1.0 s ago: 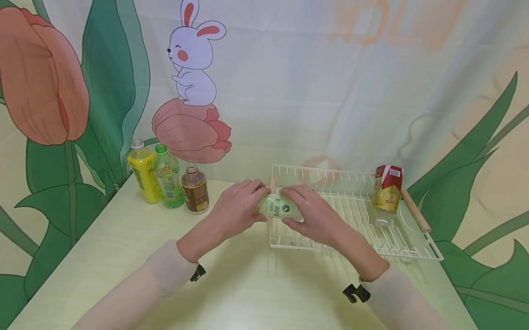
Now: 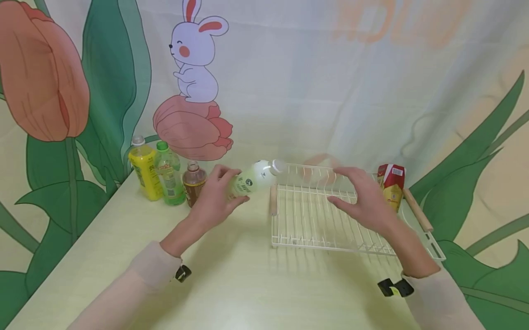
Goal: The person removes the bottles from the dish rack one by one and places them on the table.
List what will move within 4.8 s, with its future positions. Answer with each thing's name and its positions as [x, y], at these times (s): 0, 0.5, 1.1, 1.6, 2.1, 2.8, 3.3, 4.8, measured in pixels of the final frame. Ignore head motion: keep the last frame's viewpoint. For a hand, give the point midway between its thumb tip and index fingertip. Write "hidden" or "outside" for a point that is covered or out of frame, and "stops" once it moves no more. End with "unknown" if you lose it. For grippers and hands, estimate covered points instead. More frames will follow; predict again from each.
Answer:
pale green and white bottle: [255, 180] [232, 172] [223, 179] [221, 182] [221, 186] [220, 186] [221, 186] [218, 180]
bottle with red and gold label: [392, 188] [392, 188] [389, 189] [387, 189] [386, 189] [383, 188] [384, 189] [307, 183]
left hand: [247, 185] [233, 179] [228, 185] [226, 187] [224, 187] [221, 187] [221, 194] [290, 181]
right hand: [326, 183] [360, 174] [383, 181] [383, 182] [380, 184] [378, 187] [376, 191] [308, 186]

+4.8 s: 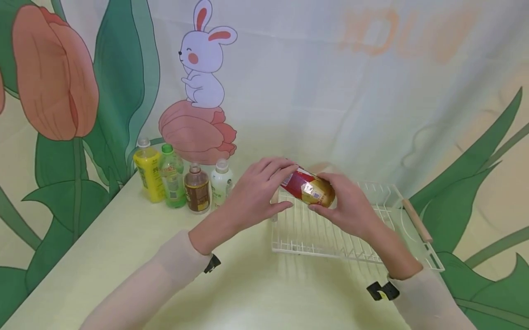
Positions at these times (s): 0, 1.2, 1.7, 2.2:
bottle with red and gold label: [309, 188] [287, 191] [266, 187] [256, 196]
left hand: [292, 186] [278, 192] [261, 194] [255, 200]
right hand: [310, 191] [309, 187] [324, 200] [319, 232]

